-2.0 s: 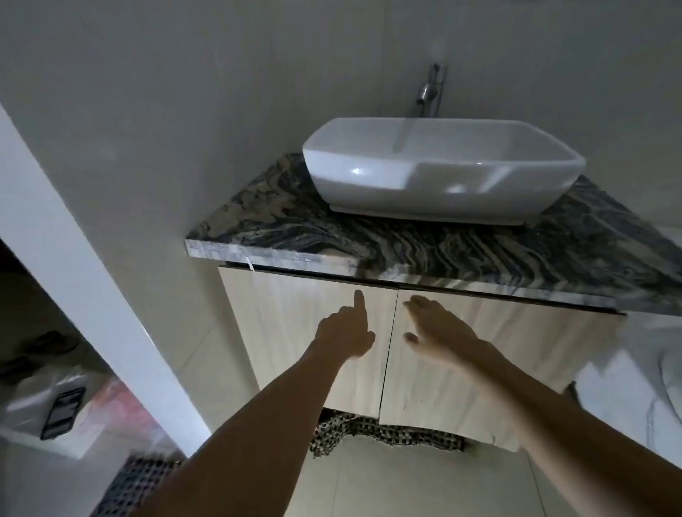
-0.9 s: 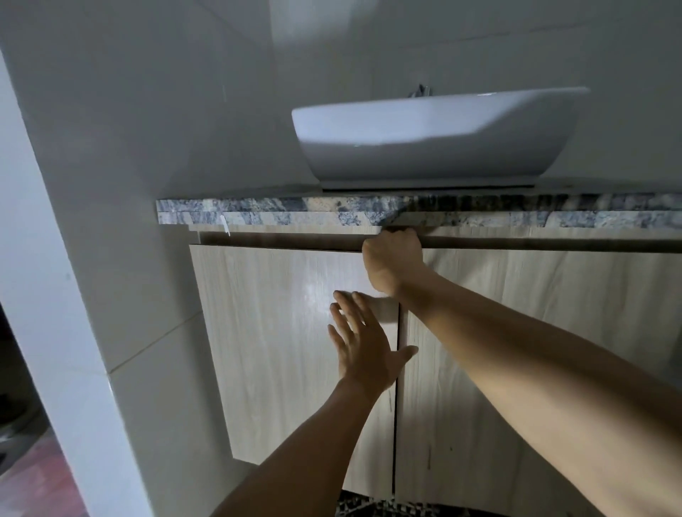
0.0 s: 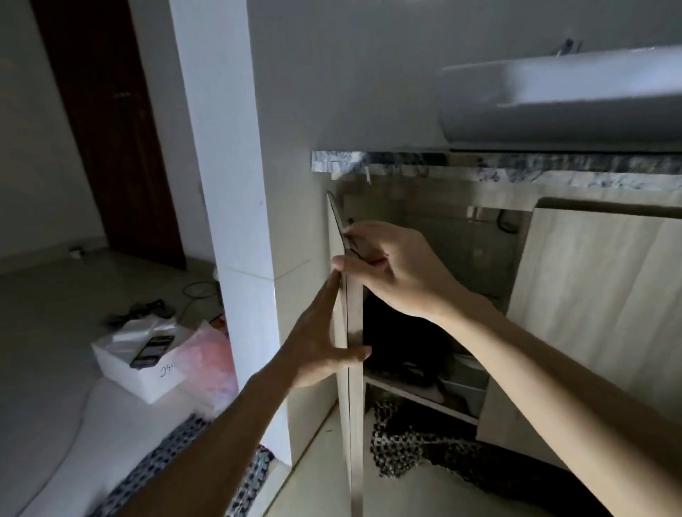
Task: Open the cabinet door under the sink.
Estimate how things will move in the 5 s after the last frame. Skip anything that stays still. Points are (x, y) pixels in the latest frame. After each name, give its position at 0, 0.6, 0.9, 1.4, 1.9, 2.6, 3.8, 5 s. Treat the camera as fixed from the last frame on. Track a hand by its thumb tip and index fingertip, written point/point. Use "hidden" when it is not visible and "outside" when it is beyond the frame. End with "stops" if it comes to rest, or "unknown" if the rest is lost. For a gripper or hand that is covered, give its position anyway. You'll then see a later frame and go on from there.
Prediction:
light wood cabinet door (left-hinged): (346, 341) (271, 350) (264, 316) stops
light wood cabinet door (right-hinged): (597, 330) (597, 330) (597, 330) (597, 330) (630, 349) (652, 408) outside outside
left hand: (375, 347)/(342, 262) (232, 308)/(217, 307) (250, 301)/(186, 268) (460, 330)/(441, 302) (541, 289)/(515, 263) (603, 346)/(580, 352) outside (576, 403)/(570, 390)
right hand: (330, 256)/(349, 255) (183, 262)/(222, 251) (250, 273)/(260, 231) (531, 271)/(548, 234) (554, 271)/(576, 209) (663, 226)/(677, 242) outside (622, 399)/(631, 404)

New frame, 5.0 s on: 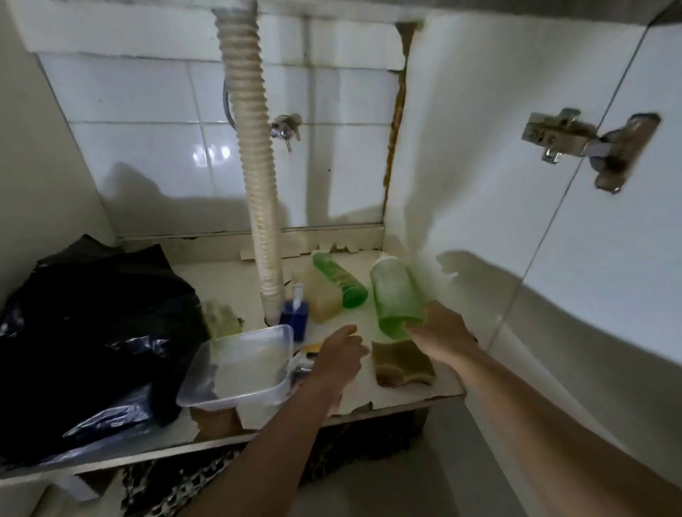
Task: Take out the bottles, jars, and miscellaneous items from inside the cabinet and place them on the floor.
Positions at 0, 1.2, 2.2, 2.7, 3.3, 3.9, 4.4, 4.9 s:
large green pump bottle: (396, 297) (362, 347) outside outside (416, 495) stops
slim green bottle with white cap: (341, 279) (341, 279) (341, 279) (341, 279) (341, 279) (353, 290) (370, 291) (379, 290)
square pale yellow pump bottle: (322, 295) (322, 295) (322, 295) (322, 295) hidden hidden (334, 297) (355, 275)
left hand: (365, 350)/(358, 330) (369, 327)/(372, 327) outside/(374, 500) outside/(385, 506) (345, 302)/(335, 298) (334, 281)/(327, 280) (347, 278)/(311, 263) (355, 265)/(325, 263)
right hand: (405, 323)/(414, 323) (344, 378)/(367, 352) outside/(389, 504) outside/(423, 475) (367, 295)/(371, 301) (350, 301)/(365, 290) (369, 313)/(394, 293) (372, 291)/(383, 297)

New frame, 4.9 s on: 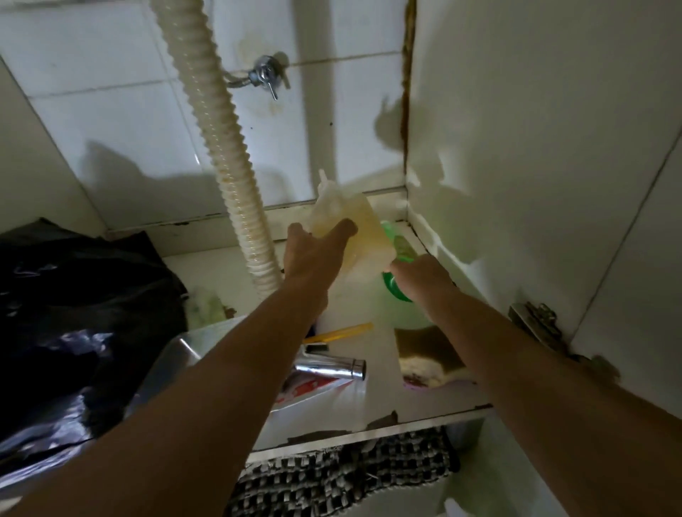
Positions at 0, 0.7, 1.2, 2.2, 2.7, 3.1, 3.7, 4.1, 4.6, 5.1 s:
slim green bottle with white cap: (401, 261) (413, 283) (346, 476) outside outside stops
square pale yellow pump bottle: (352, 229) outside outside outside outside stops
small blue pump bottle: (296, 309) (296, 309) (296, 309) (296, 309) (296, 309) (296, 309) (311, 310) (344, 285) (270, 392) outside
small yellow-green pump bottle: (205, 309) (205, 309) (205, 309) (205, 309) (205, 309) (211, 312) (220, 317) (209, 301) (69, 401) outside
left hand: (354, 219)/(319, 225) outside/(218, 425) outside outside (131, 479)/(144, 449) (178, 304)/(176, 293) (225, 305)/(184, 286) (219, 284)/(179, 274) (64, 417)/(100, 392) outside
right hand: (389, 261)/(407, 270) (325, 469)/(343, 356) outside outside outside (302, 305)/(311, 310) (280, 297)/(320, 282) (325, 257)/(374, 250) (260, 395)/(277, 368) outside

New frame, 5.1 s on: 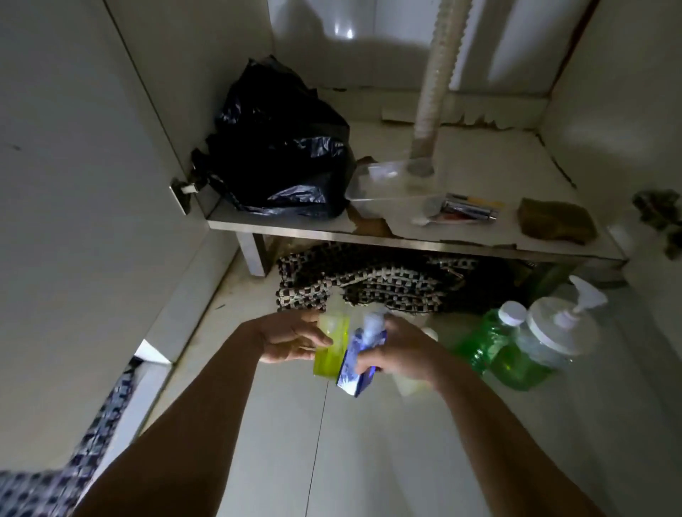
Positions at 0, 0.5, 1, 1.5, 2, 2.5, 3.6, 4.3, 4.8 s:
small blue pump bottle: (360, 357) (379, 379) (405, 361) stops
small yellow-green pump bottle: (331, 341) (342, 365) (367, 367) stops
clear plastic container: (395, 187) (395, 187) (395, 187) (395, 187) (395, 187) (397, 192) (497, 432) (417, 455) (423, 442)
worn brown sponge: (555, 221) (555, 221) (555, 221) (555, 221) (544, 220) (547, 221) (531, 363) (506, 438) (520, 451)
left hand: (328, 352)/(336, 325) (344, 382)/(337, 351) (380, 393)/(363, 357) (336, 356)/(335, 337) (398, 209)/(401, 180) (400, 210)/(405, 205) (468, 437)/(501, 451) (393, 488)/(426, 484) (429, 495)/(430, 461)
right hand: (353, 366)/(362, 349) (370, 381)/(385, 365) (399, 368)/(414, 351) (431, 351)/(429, 351) (561, 220)/(561, 219) (569, 225)/(563, 222) (531, 346)/(540, 351) (531, 452)/(533, 451) (507, 411)/(514, 415)

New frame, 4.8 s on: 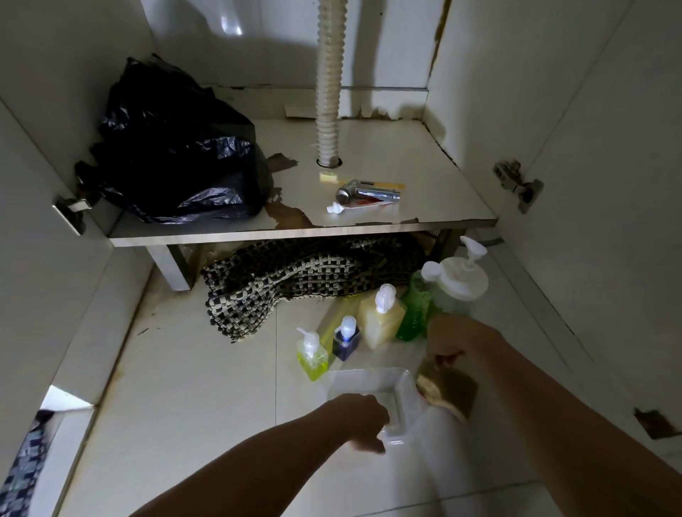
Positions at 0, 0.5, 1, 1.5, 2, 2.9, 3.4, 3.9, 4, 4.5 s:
red and white toothpaste tube: (360, 204) (360, 204) (364, 202) (364, 203) (352, 201) (436, 443) (416, 515) (404, 500) (406, 500) (409, 515)
chrome bidet sprayer head: (368, 193) (368, 193) (365, 190) (359, 186) (358, 166) (448, 338) (460, 446) (441, 448) (440, 442) (450, 451)
orange toothbrush: (371, 183) (371, 183) (363, 181) (359, 176) (382, 219) (454, 352) (464, 462) (452, 489) stops
left hand: (382, 444)/(379, 416) (360, 236)/(362, 234) (353, 197)/(354, 187) (338, 207)/(340, 198) (323, 202)/(327, 203) (398, 429)/(405, 427) (377, 483)/(381, 489) (355, 472)/(364, 473) (356, 475)/(361, 474) (367, 464)/(369, 443)
right hand: (431, 355)/(436, 356) (396, 207)/(397, 208) (381, 198)/(378, 185) (380, 189)/(382, 186) (370, 176)/(378, 177) (477, 362)/(485, 362) (495, 464)/(499, 460) (462, 459)/(465, 450) (464, 452)/(459, 441) (456, 400)/(454, 386)

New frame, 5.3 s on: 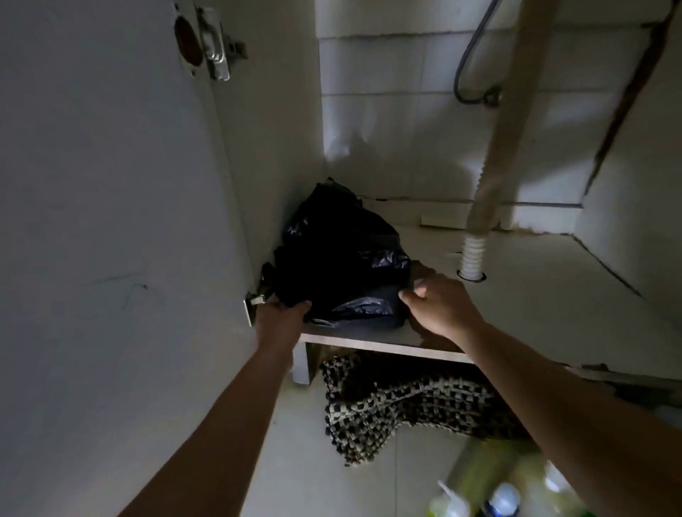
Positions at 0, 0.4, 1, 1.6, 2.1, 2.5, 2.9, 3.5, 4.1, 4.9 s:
black plastic bag: (341, 259) (341, 258) (378, 290) (371, 299) (380, 334) (374, 487) outside outside outside outside
left hand: (311, 304)/(300, 305) (319, 299)/(310, 299) (331, 276)/(285, 271) (349, 265)/(332, 270) (379, 269)/(326, 276) (353, 392)/(327, 399) outside outside outside outside
right hand: (403, 289)/(423, 311) (414, 270)/(407, 274) (438, 343)/(447, 333) (401, 307)/(408, 295) (391, 346)/(387, 329) (386, 494)/(377, 483) outside outside outside outside

